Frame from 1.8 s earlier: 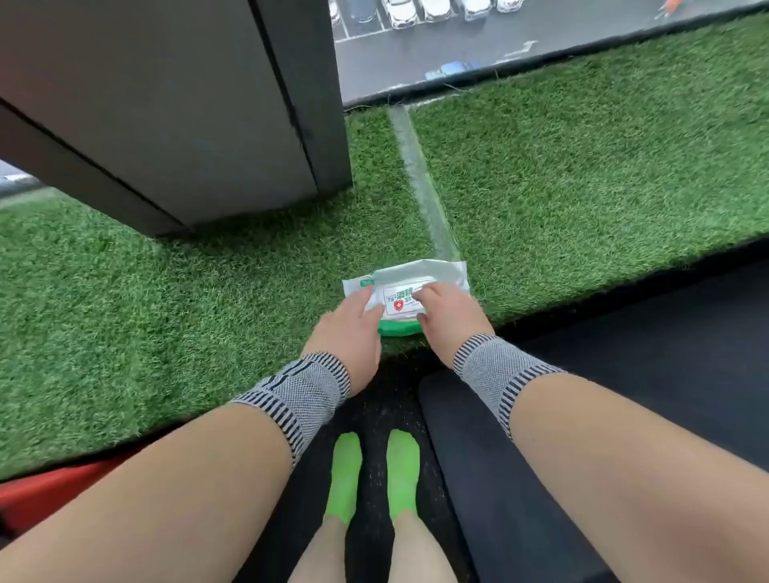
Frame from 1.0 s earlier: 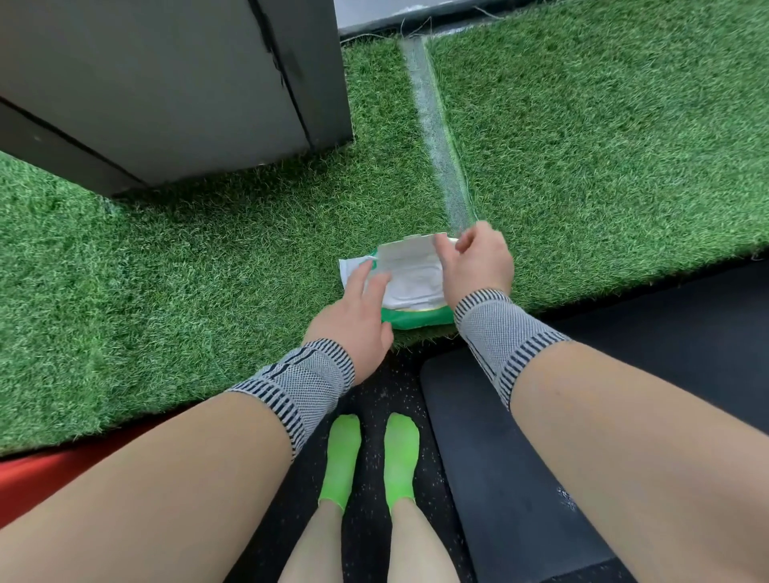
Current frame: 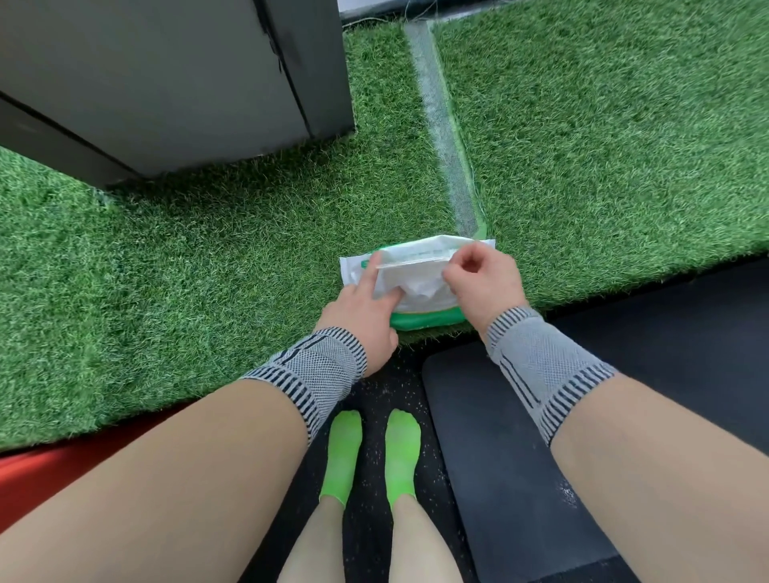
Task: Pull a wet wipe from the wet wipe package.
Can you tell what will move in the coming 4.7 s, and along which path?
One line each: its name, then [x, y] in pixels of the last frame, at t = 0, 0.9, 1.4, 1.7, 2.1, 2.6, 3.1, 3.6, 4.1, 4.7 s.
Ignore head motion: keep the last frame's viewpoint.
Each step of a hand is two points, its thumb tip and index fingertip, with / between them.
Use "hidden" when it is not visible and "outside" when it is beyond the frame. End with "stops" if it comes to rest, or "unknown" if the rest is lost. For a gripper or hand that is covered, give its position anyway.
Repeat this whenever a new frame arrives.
white wet wipe: hidden hidden hidden [435, 283] [434, 280] [425, 282] [434, 275] [450, 278] [463, 282] [486, 280]
left hand: [391, 326]/[403, 282] [398, 328]/[411, 281] [394, 331]/[411, 277] [397, 325]/[412, 270] [412, 309]/[405, 276] [391, 291]/[417, 259] [394, 298]/[411, 276] [408, 307]/[410, 279] [409, 320]/[415, 296] [415, 318]/[417, 279]
right hand: [443, 273]/[447, 271] [432, 267]/[437, 273] [427, 273]/[422, 278] [448, 271]/[450, 272] [448, 270]/[451, 269] [406, 295]/[427, 278] [448, 269]/[446, 268] [476, 272]/[480, 271] [494, 233]/[489, 261] [497, 274]/[519, 267]

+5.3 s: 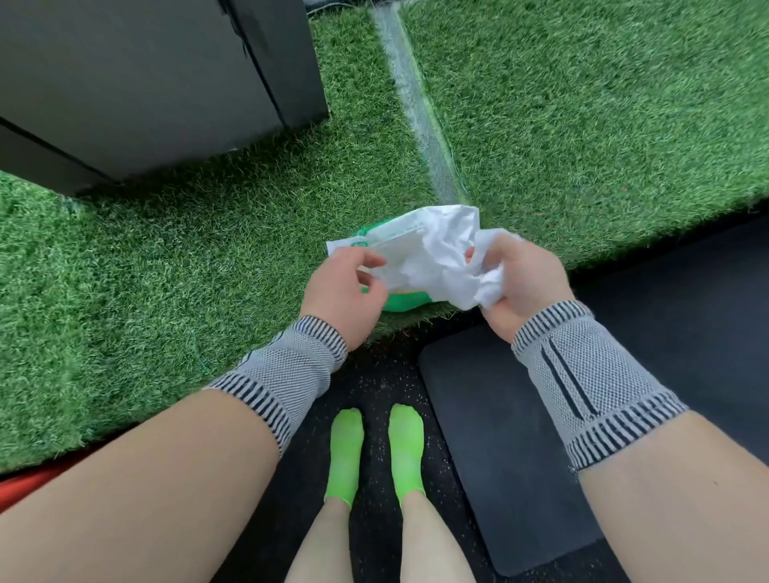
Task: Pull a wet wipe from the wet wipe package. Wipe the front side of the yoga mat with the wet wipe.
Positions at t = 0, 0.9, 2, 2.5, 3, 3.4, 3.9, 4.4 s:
white wet wipe: [466, 272] [437, 301] [449, 330] [433, 345] [501, 375] outside hidden hidden
left hand: [376, 272]/[387, 258] [418, 271]/[423, 277] [376, 232]/[390, 224] [377, 312]/[395, 256] [439, 327]/[425, 285] outside/[760, 493] unknown
right hand: [477, 271]/[479, 251] [434, 275]/[434, 267] [439, 323]/[436, 284] [434, 298]/[421, 237] [520, 319]/[512, 301] outside unknown

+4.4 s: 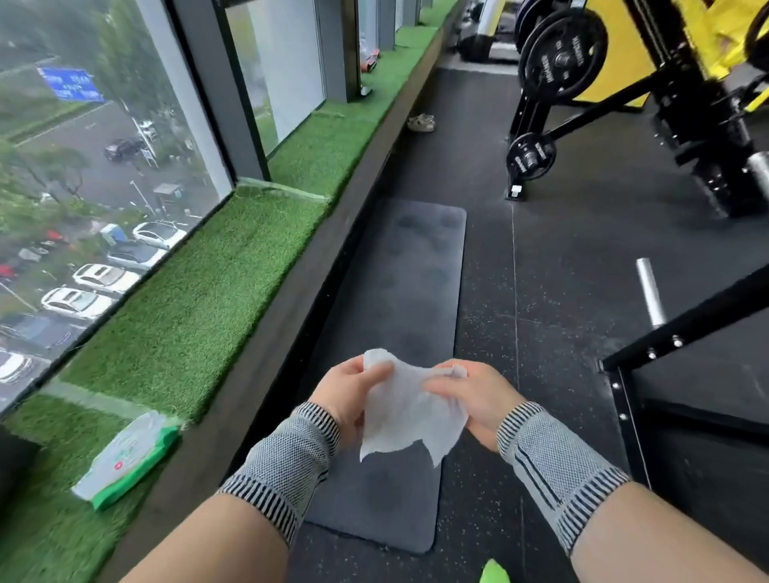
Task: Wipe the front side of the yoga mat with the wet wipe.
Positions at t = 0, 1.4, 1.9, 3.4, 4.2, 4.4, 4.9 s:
white wet wipe: [408, 409] [587, 233] [583, 197] [517, 116] [504, 95] [498, 93] [476, 103]
left hand: [393, 367]/[396, 373] [533, 211]/[541, 223] [523, 207]/[514, 213] [511, 117]/[511, 119] [496, 94]/[485, 94] [493, 92]/[485, 89] [470, 105]/[470, 105]
right hand: [425, 390]/[423, 385] [624, 201]/[617, 211] [588, 175]/[577, 181] [520, 111]/[516, 112] [510, 89]/[503, 81] [506, 91]/[496, 90] [472, 97]/[475, 97]

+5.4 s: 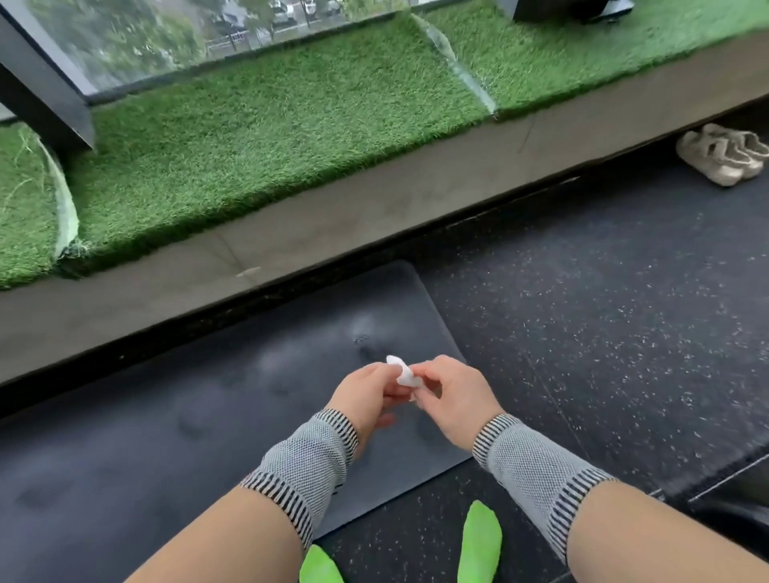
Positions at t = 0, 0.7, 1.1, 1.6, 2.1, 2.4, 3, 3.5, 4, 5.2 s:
white wet wipe: [404, 374] [469, 389] [426, 422] [435, 451] [437, 461] [485, 427] [453, 417] [454, 403] [452, 392] [411, 394]
left hand: [400, 371]/[414, 378] [404, 429]/[414, 400] [401, 437]/[413, 402] [411, 432]/[421, 393] [408, 429]/[422, 394] [406, 427]/[421, 393] [406, 426]/[422, 394] [405, 426]/[413, 383] [403, 424]/[413, 383] [404, 418]/[409, 377]
right hand: [411, 384]/[400, 373] [476, 392]/[474, 389] [435, 429]/[427, 425] [449, 455]/[440, 455] [448, 464]/[441, 463] [491, 430]/[489, 428] [462, 424]/[454, 422] [462, 411]/[454, 406] [457, 399]/[453, 398] [419, 397]/[415, 393]

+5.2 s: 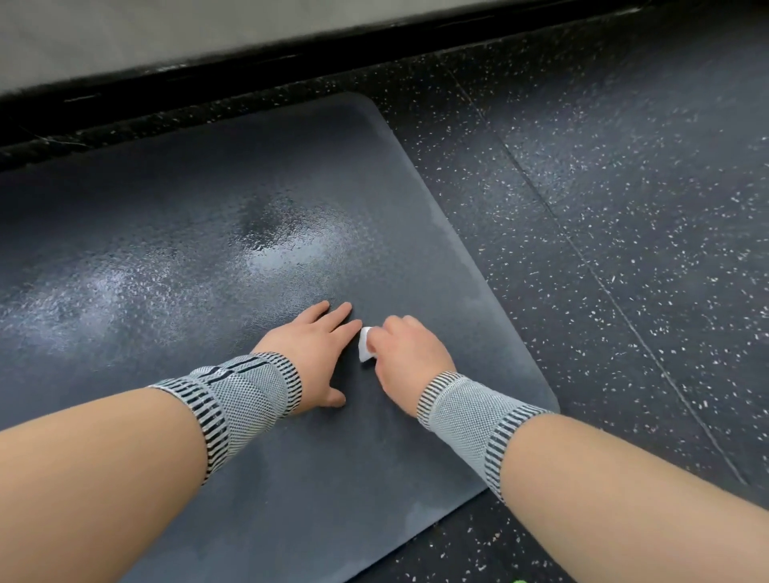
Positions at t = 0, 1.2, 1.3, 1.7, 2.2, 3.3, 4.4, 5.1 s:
white wet wipe: [367, 344] [349, 305] [386, 282] [338, 280] [331, 260] [324, 212] [382, 149] [305, 138]
left hand: [350, 396]/[362, 309] [343, 357]/[327, 279] [339, 347]/[330, 279] [338, 342]/[329, 280] [309, 287]/[284, 208] [300, 277]/[271, 189] stops
right hand: [383, 350]/[376, 342] [367, 316]/[359, 306] [409, 289]/[399, 282] [353, 292]/[344, 280] [351, 270]/[336, 259] [341, 218]/[334, 210] [386, 147]/[389, 147] [313, 151]/[313, 138]

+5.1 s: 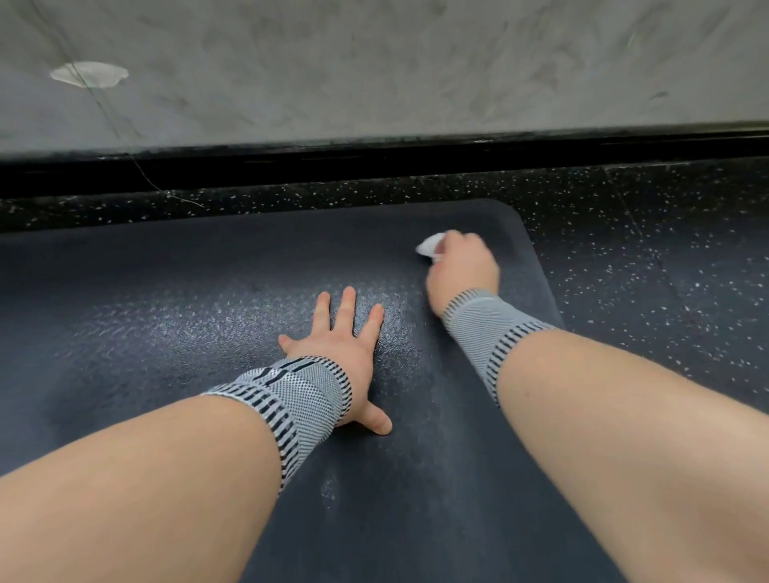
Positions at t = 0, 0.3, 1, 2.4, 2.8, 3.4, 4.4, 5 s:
white wet wipe: [431, 246] [508, 225] [433, 203] [403, 248] [436, 260] [350, 301] [343, 373] [429, 393]
left hand: [388, 432]/[376, 303] [390, 432]/[378, 302] [388, 429]/[378, 300] [388, 425]/[328, 302] [378, 434]/[324, 309] [338, 440]/[325, 311] [344, 434]/[323, 336] [340, 474]/[335, 406]
right hand: [437, 264]/[440, 249] [510, 229]/[530, 220] [437, 219]/[438, 201] [413, 262]/[406, 245] [444, 279]/[440, 263] [368, 315]/[349, 295] [363, 399]/[345, 369] [454, 416]/[437, 383]

